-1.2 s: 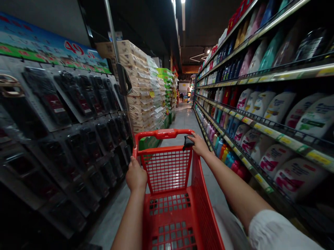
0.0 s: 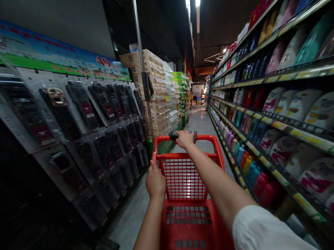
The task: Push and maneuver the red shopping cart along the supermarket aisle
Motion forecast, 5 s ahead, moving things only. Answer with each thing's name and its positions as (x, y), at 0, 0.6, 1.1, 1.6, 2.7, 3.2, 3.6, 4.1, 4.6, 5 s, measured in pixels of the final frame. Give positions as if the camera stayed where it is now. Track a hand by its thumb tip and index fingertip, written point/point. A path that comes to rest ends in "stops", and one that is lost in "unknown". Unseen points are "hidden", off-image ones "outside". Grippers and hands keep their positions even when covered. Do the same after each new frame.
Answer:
red shopping cart: (189, 199) (190, 200) (190, 202) (190, 202) (190, 204) (189, 205) (190, 206) (186, 204) (177, 201) (179, 200)
dark grey cleaning cloth: (183, 136) (184, 137) (166, 142) (177, 142) (202, 151) (176, 156) (180, 159) (188, 158) (188, 164) (166, 169)
left hand: (156, 174)/(151, 161) (157, 175)/(154, 161) (157, 176)/(154, 162) (157, 176)/(153, 161) (156, 171)/(151, 160) (154, 172)/(151, 162) (155, 172)/(150, 161) (152, 171)/(149, 159) (144, 173)/(138, 162) (146, 172)/(140, 162)
right hand: (178, 138)/(175, 134) (179, 138)/(178, 137) (164, 147)/(153, 143) (175, 147)/(170, 149) (208, 155)/(201, 145) (171, 160)/(168, 151) (177, 163)/(171, 155) (186, 171)/(183, 153) (191, 174)/(191, 159) (165, 178)/(159, 166)

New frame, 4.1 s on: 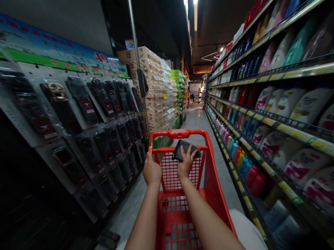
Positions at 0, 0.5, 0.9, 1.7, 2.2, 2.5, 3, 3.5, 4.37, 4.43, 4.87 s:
red shopping cart: (183, 191) (175, 189) (176, 188) (178, 190) (180, 191) (180, 191) (181, 193) (181, 194) (182, 200) (183, 201) (182, 198)
dark grey cleaning cloth: (185, 151) (185, 157) (164, 162) (186, 164) (176, 172) (164, 173) (147, 163) (146, 159) (155, 204) (155, 205) (156, 215)
left hand: (152, 162)/(148, 152) (143, 164)/(138, 155) (146, 164)/(140, 155) (146, 163)/(141, 154) (146, 163)/(141, 154) (145, 162)/(142, 153) (134, 166)/(140, 158) (129, 170)/(141, 160) (125, 170)/(142, 157) (125, 170)/(143, 157) (140, 163)/(144, 156)
right hand: (183, 163)/(180, 147) (188, 166)/(188, 152) (163, 170)/(157, 159) (184, 173)/(190, 161) (175, 182)/(169, 166) (164, 185)/(160, 168) (147, 172)/(144, 162) (151, 165)/(143, 154) (160, 201)/(144, 197) (161, 202)/(145, 199) (162, 213)/(145, 209)

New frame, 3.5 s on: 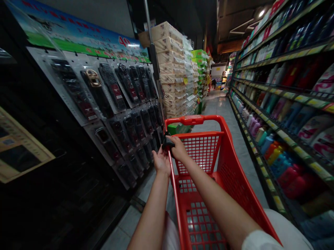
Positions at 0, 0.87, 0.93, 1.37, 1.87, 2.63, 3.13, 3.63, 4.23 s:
red shopping cart: (202, 179) (204, 185) (204, 186) (204, 183) (204, 181) (204, 177) (203, 181) (202, 182) (202, 178)
dark grey cleaning cloth: (168, 143) (178, 184) (178, 185) (179, 193) (175, 152) (177, 165) (177, 167) (178, 182) (188, 163)
left hand: (153, 151)/(163, 143) (149, 151)/(165, 140) (150, 150)/(165, 140) (162, 145)/(166, 140) unknown
right hand: (173, 149)/(165, 138) (182, 182)/(168, 176) (183, 183)/(169, 179) (185, 193)/(169, 187) (175, 154)/(172, 145) (173, 163)/(172, 157) (174, 160)/(173, 159) (174, 168)/(172, 165) (191, 170)/(187, 163)

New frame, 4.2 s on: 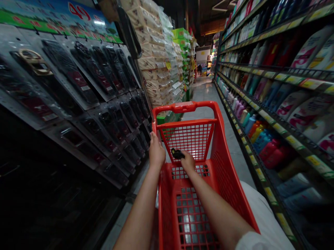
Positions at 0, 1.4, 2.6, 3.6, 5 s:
red shopping cart: (192, 168) (192, 171) (195, 176) (195, 176) (195, 173)
dark grey cleaning cloth: (178, 154) (195, 168) (200, 190) (198, 182) (169, 189)
left hand: (162, 143)/(156, 130) (161, 144)/(159, 132) (160, 144)/(160, 132) (160, 145)/(158, 132) (161, 148)/(155, 139)
right hand: (182, 161)/(177, 154) (197, 173)/(193, 163) (197, 199)/(195, 186) (199, 194)/(189, 176) (166, 194)/(161, 183)

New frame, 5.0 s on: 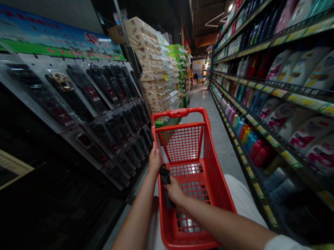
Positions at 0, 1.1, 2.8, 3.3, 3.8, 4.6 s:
dark grey cleaning cloth: (166, 181) (165, 188) (204, 239) (167, 183) (170, 179) (173, 210)
left hand: (159, 148)/(155, 141) (141, 152)/(157, 142) unknown
right hand: (163, 185)/(159, 176) (171, 189)/(157, 180) (206, 233)/(200, 248) (164, 186)/(159, 180) (169, 182)/(165, 178) (168, 213)/(166, 206)

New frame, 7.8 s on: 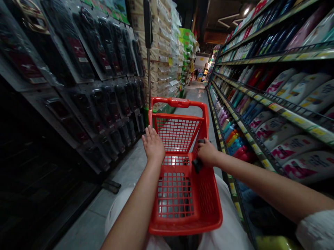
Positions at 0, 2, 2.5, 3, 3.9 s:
dark grey cleaning cloth: (199, 158) hidden (197, 197) (201, 159) (199, 127)
left hand: (156, 140)/(154, 130) (159, 143)/(158, 138) (158, 141)/(156, 132) stops

